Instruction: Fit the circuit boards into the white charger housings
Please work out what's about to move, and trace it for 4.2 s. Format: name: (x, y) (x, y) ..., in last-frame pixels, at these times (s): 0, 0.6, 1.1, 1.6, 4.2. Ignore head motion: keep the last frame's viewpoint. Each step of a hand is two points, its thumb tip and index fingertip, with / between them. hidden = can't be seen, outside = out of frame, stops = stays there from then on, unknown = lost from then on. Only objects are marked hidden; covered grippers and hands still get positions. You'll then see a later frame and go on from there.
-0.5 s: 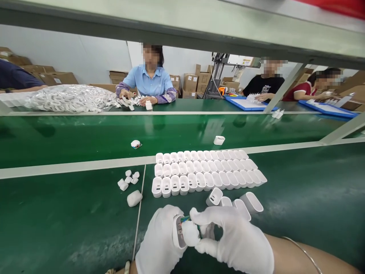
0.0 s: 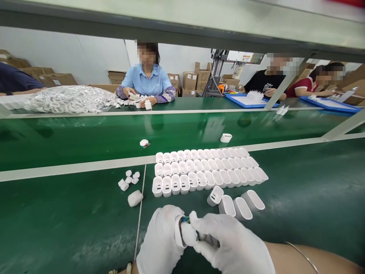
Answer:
white charger housing: (180, 232) (181, 232) (181, 232) (192, 255) hidden
circuit board with white pad: (189, 232) (187, 231) (183, 233) (190, 254) hidden
left hand: (190, 224)/(179, 238) (183, 225)/(178, 236) (186, 224)/(186, 229) (205, 262)/(208, 257) unknown
right hand: (197, 238)/(203, 245) (196, 234)/(201, 240) (191, 252)/(182, 219) (192, 244)/(194, 247) unknown

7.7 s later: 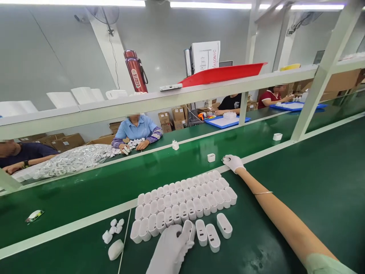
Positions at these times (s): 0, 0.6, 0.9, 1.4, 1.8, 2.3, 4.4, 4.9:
white charger housing: (188, 232) (171, 239) (160, 236) (158, 233) (160, 235) (157, 236) (163, 269) (161, 268)
circuit board with white pad: hidden (199, 167) (175, 229) (183, 236) (184, 236) (180, 236) outside outside
left hand: (185, 234)/(190, 233) (189, 259)/(183, 229) (186, 249)/(175, 225) (185, 248)/(175, 226) (184, 251)/(175, 228) (187, 250)/(175, 227) (193, 268)/(189, 246) unknown

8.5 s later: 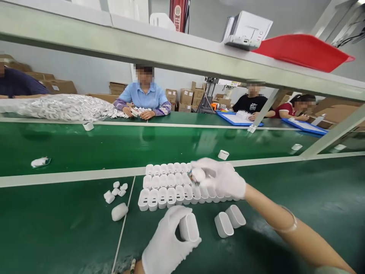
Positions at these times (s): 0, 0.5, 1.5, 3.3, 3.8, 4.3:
white charger housing: (189, 228) (186, 234) (185, 236) (190, 271) outside outside
circuit board with white pad: (197, 176) (199, 223) (199, 227) hidden hidden outside
right hand: (194, 181)/(189, 166) (199, 247)/(203, 232) (199, 244)/(205, 236) outside/(170, 233) outside/(169, 246) outside/(179, 244)

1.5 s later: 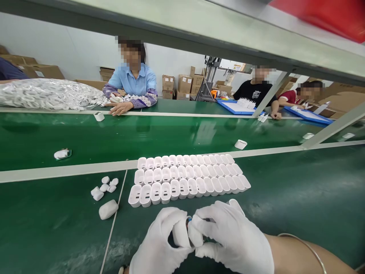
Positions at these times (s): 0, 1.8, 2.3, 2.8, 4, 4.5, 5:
white charger housing: (181, 233) outside outside outside hidden (214, 151) (219, 150)
white charger housing: (223, 221) (223, 221) (223, 221) (223, 221) hidden (205, 227) (181, 239)
circuit board with white pad: (194, 234) hidden hidden outside hidden hidden hidden
circuit board with white pad: (62, 154) (62, 154) (62, 154) (62, 154) (62, 154) (62, 154) (158, 151)
right hand: (194, 250)/(201, 237) outside/(163, 233) outside/(162, 247) outside/(173, 247) unknown

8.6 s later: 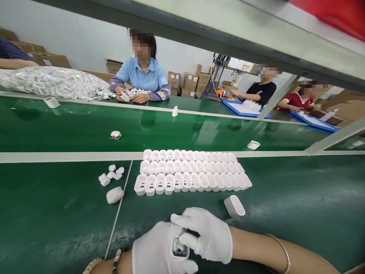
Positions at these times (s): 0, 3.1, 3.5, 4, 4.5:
white charger housing: (180, 247) (209, 138) stops
white charger housing: (234, 206) hidden (174, 216) (171, 223) (170, 228)
circuit board with white pad: (116, 135) (164, 135) (187, 193) (180, 221) (181, 229)
right hand: (179, 236)/(173, 226) (159, 124)/(161, 122) (182, 207)/(180, 181) (177, 252)/(181, 214) (175, 255)/(184, 231)

